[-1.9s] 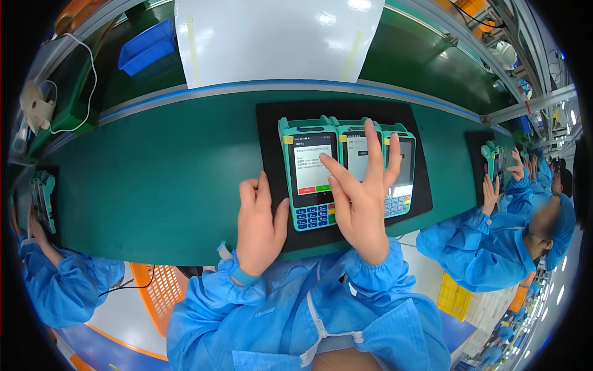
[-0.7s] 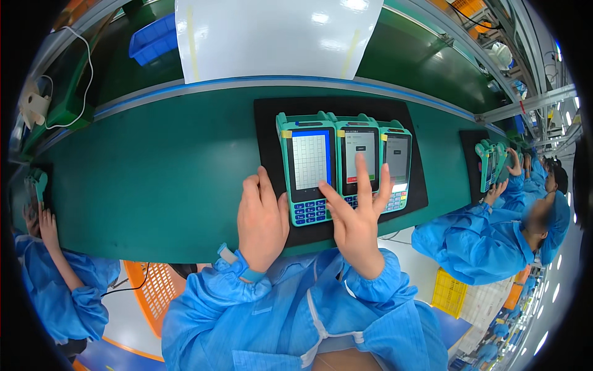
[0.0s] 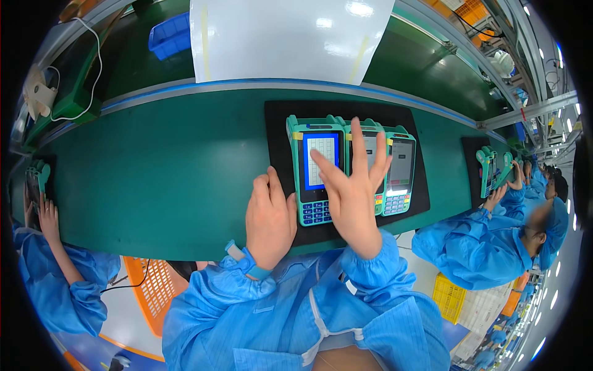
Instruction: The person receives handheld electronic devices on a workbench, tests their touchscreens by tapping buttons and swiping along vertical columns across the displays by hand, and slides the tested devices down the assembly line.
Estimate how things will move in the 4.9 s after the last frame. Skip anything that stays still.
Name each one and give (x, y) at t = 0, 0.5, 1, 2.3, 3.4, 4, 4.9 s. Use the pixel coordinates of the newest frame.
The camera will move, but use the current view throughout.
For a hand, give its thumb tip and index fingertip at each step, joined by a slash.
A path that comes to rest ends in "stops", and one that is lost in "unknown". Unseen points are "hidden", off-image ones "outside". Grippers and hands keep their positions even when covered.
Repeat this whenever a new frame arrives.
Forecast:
black foam mat: (350, 166) (350, 166) (350, 166) (350, 166) (363, 161) (378, 162) (62, 204)
teal payment terminal: (318, 172) (318, 172) (318, 172) (318, 172) (338, 160) (367, 165) (74, 199)
teal payment terminal: (365, 169) (365, 169) (365, 169) (365, 169) (376, 165) (400, 170) (64, 208)
teal payment terminal: (399, 171) (399, 171) (399, 171) (399, 171) (402, 176) (415, 184) (63, 218)
black foam mat: hidden hidden (39, 207) (39, 207) (39, 207) (48, 208) (62, 198)
teal payment terminal: hidden hidden hidden hidden (67, 181) (70, 177) (53, 197)
left hand: (287, 197)/(272, 168) (288, 191)/(274, 165) (287, 191)/(272, 165) (281, 194)/(268, 167) (92, 219)/(72, 220) (94, 209)/(87, 212) (77, 270)/(69, 252)
right hand: (328, 175)/(312, 161) (326, 152)/(316, 140) (326, 180)/(316, 167) (328, 182)/(323, 165) (302, 178)/(293, 156) (326, 190)/(315, 164) (67, 215)/(78, 188)

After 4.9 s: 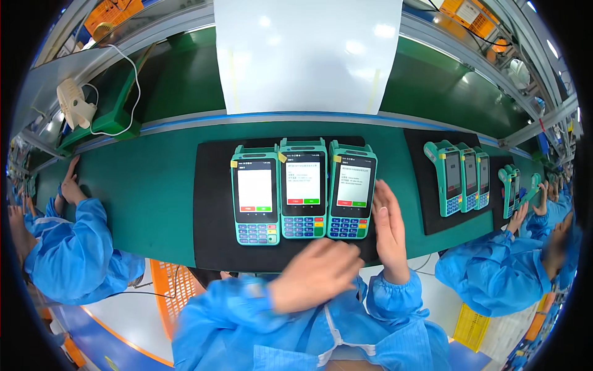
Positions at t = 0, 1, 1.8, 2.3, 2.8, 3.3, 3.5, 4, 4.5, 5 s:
black foam mat: (285, 204) (298, 201) stops
teal payment terminal: (256, 195) (264, 202) (264, 202) (270, 201) (274, 194) stops
teal payment terminal: (303, 188) (314, 197) (314, 197) (320, 197) (321, 193) stops
teal payment terminal: (352, 190) (354, 200) (360, 198) (364, 198) (364, 191) stops
left hand: (345, 283)/(354, 258) (278, 176)/(284, 147) (271, 240)/(272, 225) (294, 256)/(235, 206) (314, 241)/(318, 225) (318, 239)/(324, 226) (316, 238)/(322, 224) (315, 235)/(322, 220) (295, 228)/(296, 212) (316, 189)/(320, 172)
right hand: (383, 206)/(380, 181) (365, 212)/(371, 183) (376, 216)/(381, 185) (374, 215)/(382, 182) (382, 226)/(374, 213) unknown

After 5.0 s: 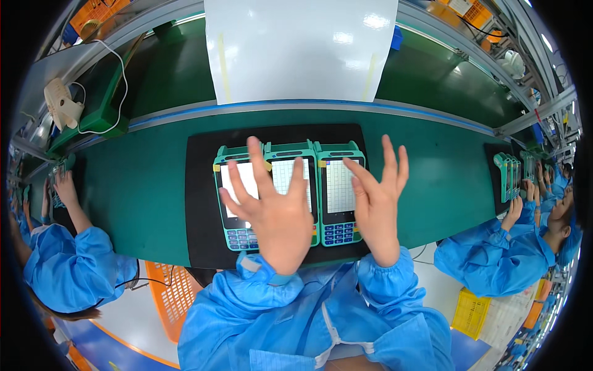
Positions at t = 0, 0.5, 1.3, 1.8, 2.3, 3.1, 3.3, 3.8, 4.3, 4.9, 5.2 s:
left hand: (295, 187)/(298, 167) (272, 218)/(275, 201) (302, 233)/(308, 216) (300, 198)/(303, 178) (286, 195)/(294, 173) (284, 208)/(289, 188) (288, 233)/(292, 216) (274, 194)/(281, 175) (280, 222)/(285, 206) (249, 219)/(256, 198) (185, 213)/(174, 202)
right hand: (356, 180)/(347, 165) (369, 214)/(356, 198) (343, 226)/(327, 213) (341, 202)/(329, 185) (344, 187)/(332, 172) (352, 202)/(340, 188) (353, 227)/(340, 214) (357, 192)/(345, 177) (364, 211)/(353, 197) (359, 225)/(346, 211) (364, 208)/(354, 190)

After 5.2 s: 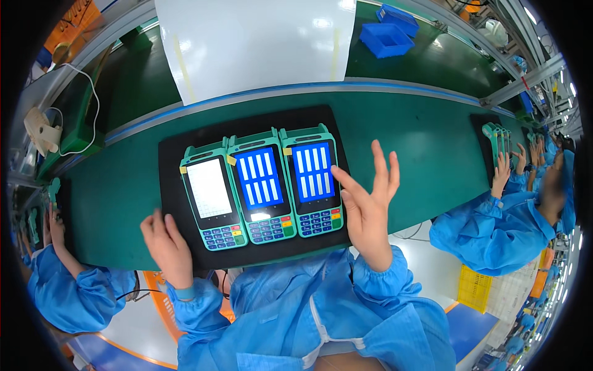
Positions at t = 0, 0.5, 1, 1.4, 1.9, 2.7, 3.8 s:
black foam mat: (254, 189) (329, 176) (337, 172) stops
teal payment terminal: (211, 195) (315, 169) (326, 169) stops
teal payment terminal: (261, 185) (362, 161) (373, 162) stops
teal payment terminal: (313, 180) (399, 157) (407, 159) stops
left hand: (168, 217)/(157, 207) (263, 208)/(243, 185) (271, 208)/(251, 187) stops
right hand: (347, 194)/(332, 176) (336, 169)/(319, 153) (360, 161)/(344, 147) (359, 200)/(346, 188) (335, 160)/(316, 148) (346, 182)/(332, 172) (340, 185)/(328, 169)

